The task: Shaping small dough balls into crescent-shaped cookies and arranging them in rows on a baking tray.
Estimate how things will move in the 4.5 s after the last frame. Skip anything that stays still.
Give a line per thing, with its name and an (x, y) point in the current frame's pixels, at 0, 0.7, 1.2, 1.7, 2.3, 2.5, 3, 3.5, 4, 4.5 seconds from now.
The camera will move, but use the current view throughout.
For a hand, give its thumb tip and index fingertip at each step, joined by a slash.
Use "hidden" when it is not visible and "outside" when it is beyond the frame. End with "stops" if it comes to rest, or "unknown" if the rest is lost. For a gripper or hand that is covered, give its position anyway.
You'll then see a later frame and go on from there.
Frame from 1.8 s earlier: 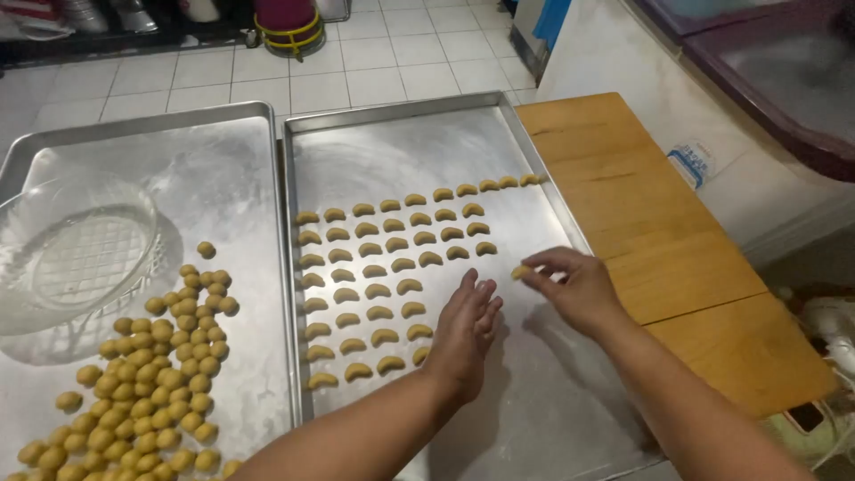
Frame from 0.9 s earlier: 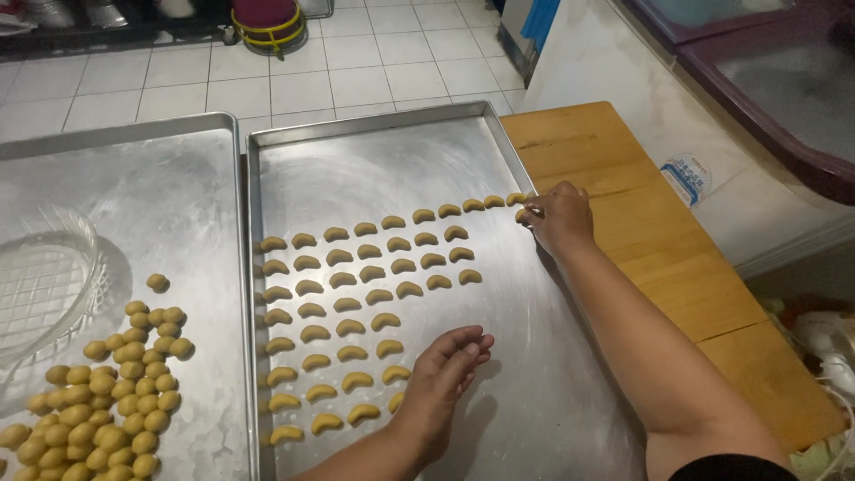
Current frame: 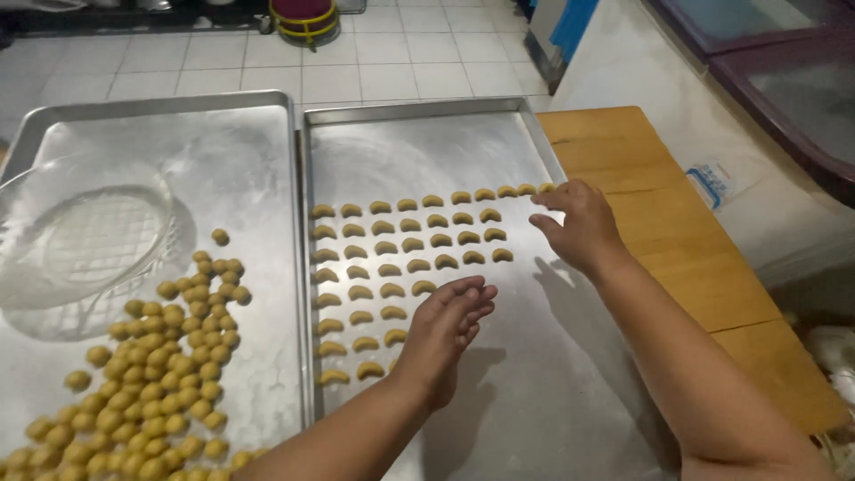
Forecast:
yellow cookie dough piece: (240, 295) (240, 295) (235, 301) (270, 407) hidden hidden hidden hidden hidden hidden
left hand: (474, 291)/(484, 283) (126, 367)/(138, 336) (128, 359)/(142, 330) (192, 330)/(236, 344) (269, 334)/(330, 294) (264, 323)/(360, 285) (252, 340)/(367, 298) (246, 336)/(369, 294) (266, 318)/(349, 305) outside/(282, 357)
right hand: (533, 219)/(531, 201) (279, 331)/(266, 301) (236, 313)/(237, 293) (262, 374)/(238, 299) (290, 465)/(294, 327) (329, 368)/(368, 262) (344, 373)/(371, 264) (332, 387)/(363, 268) (311, 427)/(322, 313) (293, 451)/(316, 328)

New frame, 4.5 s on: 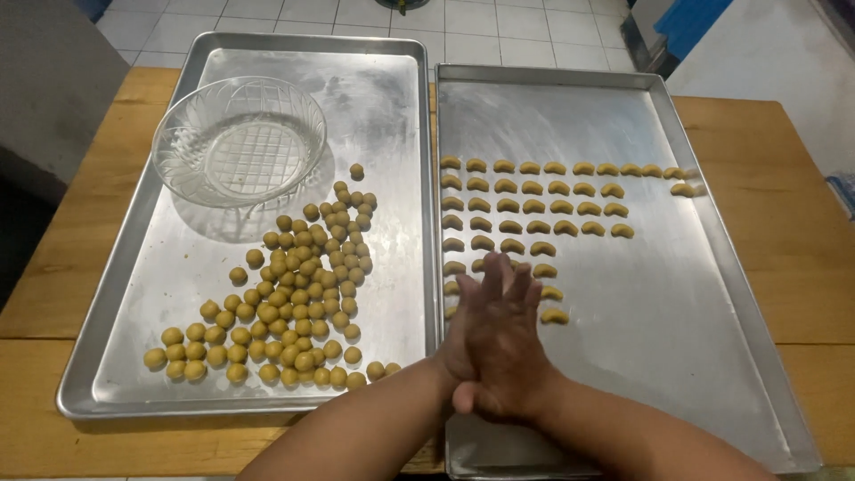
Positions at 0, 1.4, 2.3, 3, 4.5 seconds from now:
left hand: (456, 402)/(466, 282) (462, 409)/(477, 289) (448, 282)/(484, 243) (442, 282)/(506, 244) (551, 284)/(536, 256)
right hand: (471, 365)/(500, 261) (513, 318)/(555, 223) (473, 407)/(462, 286) (496, 307)/(534, 220) (544, 346)/(536, 331)

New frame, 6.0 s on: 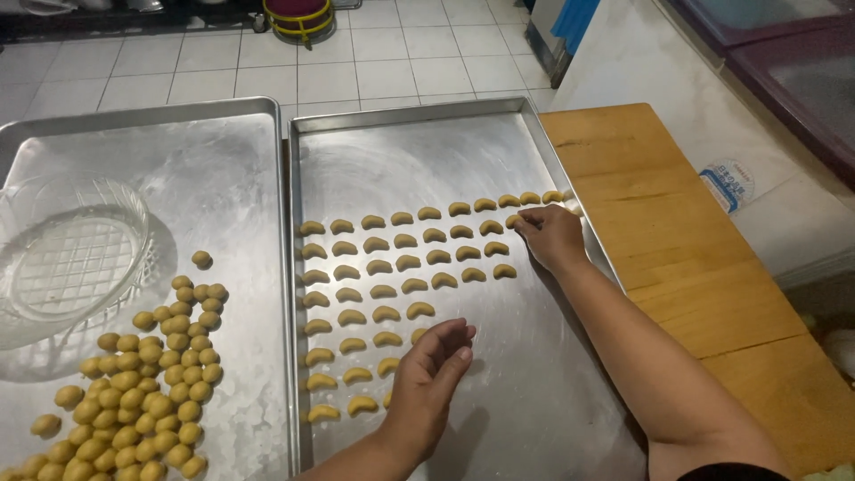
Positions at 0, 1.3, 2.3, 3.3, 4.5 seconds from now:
left hand: (467, 353)/(465, 325) (100, 439)/(112, 411) (97, 427)/(118, 399) (244, 372)/(357, 335) (246, 399)/(368, 349)
right hand: (514, 220)/(516, 217) (273, 386)/(264, 359) (234, 328)/(238, 309) (316, 466)/(329, 358) outside/(257, 428)

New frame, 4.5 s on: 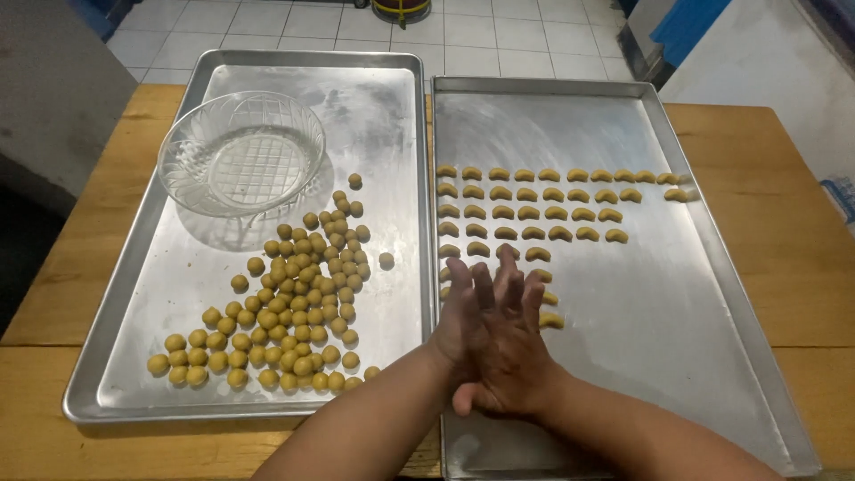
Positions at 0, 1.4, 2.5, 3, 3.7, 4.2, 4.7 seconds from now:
yellow cookie dough piece: hidden hidden hidden hidden (487, 299) (501, 313) (591, 297)
left hand: (446, 270)/(544, 251) (464, 281)/(532, 229) (470, 278)/(536, 216) (447, 261)/(532, 226) (411, 257)/(467, 228) (477, 270)/(490, 241) (583, 270)/(556, 245)
right hand: (448, 418)/(460, 289) (471, 404)/(492, 265) (498, 334)/(531, 226) (492, 306)/(536, 229) (486, 312)/(484, 290) (500, 317)/(498, 305) (597, 301)/(588, 291)

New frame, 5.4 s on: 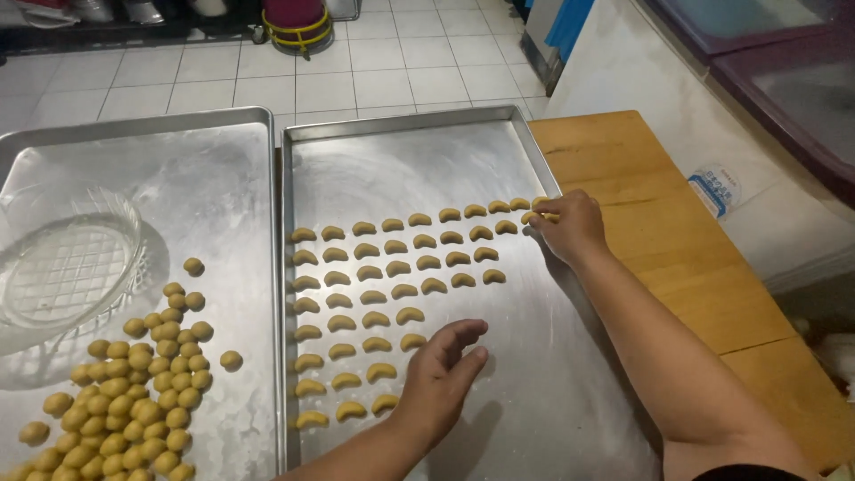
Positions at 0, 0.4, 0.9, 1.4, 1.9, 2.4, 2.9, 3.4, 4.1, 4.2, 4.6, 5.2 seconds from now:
yellow cookie dough piece: (231, 359) (231, 359) (231, 359) (231, 359) (231, 359) (231, 359) (231, 359) (231, 359) (190, 412) hidden hidden hidden
left hand: (483, 351)/(485, 326) (475, 343)/(477, 322) (478, 342)/(481, 322) (478, 342)/(480, 321) (480, 341)/(482, 321) (478, 340)/(481, 320) (412, 326)/(416, 301) (134, 367)/(148, 337) (89, 381)/(192, 335) (132, 385)/(241, 341) outside/(159, 423) (196, 416)/(348, 336)
right hand: (532, 217)/(535, 208) (526, 223)/(532, 215) (548, 219)/(543, 209) (546, 223)/(542, 213) (513, 229)/(512, 222) (550, 222)/(539, 219) (500, 237)/(503, 227) (351, 320)/(339, 296) (179, 426)/(189, 396) (172, 473)/(175, 449) outside/(243, 370) (292, 445)/(337, 326)

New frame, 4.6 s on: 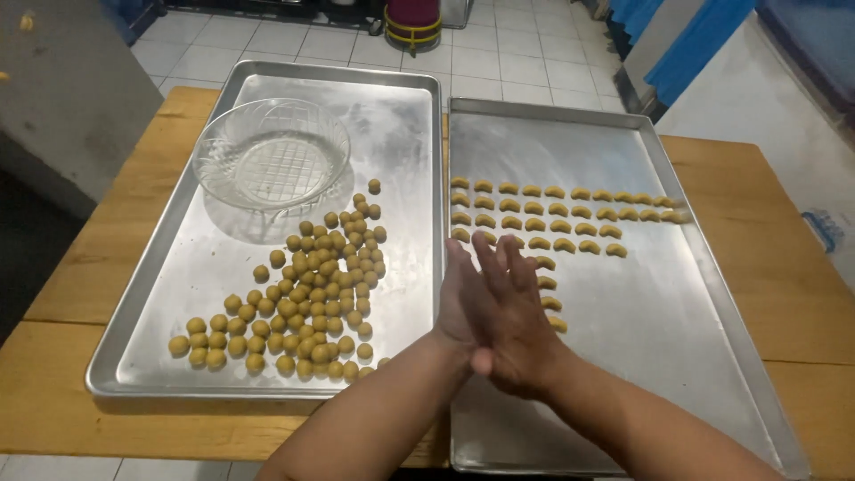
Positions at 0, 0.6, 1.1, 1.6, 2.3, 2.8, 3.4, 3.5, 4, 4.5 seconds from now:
left hand: (469, 379)/(449, 253) (456, 262)/(536, 249) (455, 267)/(531, 255) (445, 267)/(558, 255) (456, 267)/(517, 262) (456, 273)/(516, 250) (459, 287)/(501, 242) (466, 286)/(544, 240) (463, 280)/(543, 238) (447, 277)/(515, 264)
right hand: (490, 341)/(478, 245) (508, 305)/(543, 233) (525, 300)/(551, 225) (488, 315)/(531, 236) (476, 396)/(500, 286) (487, 379)/(507, 269) (521, 301)/(559, 230) (486, 294)/(559, 236) (513, 322)/(498, 249) (554, 303)/(556, 220)

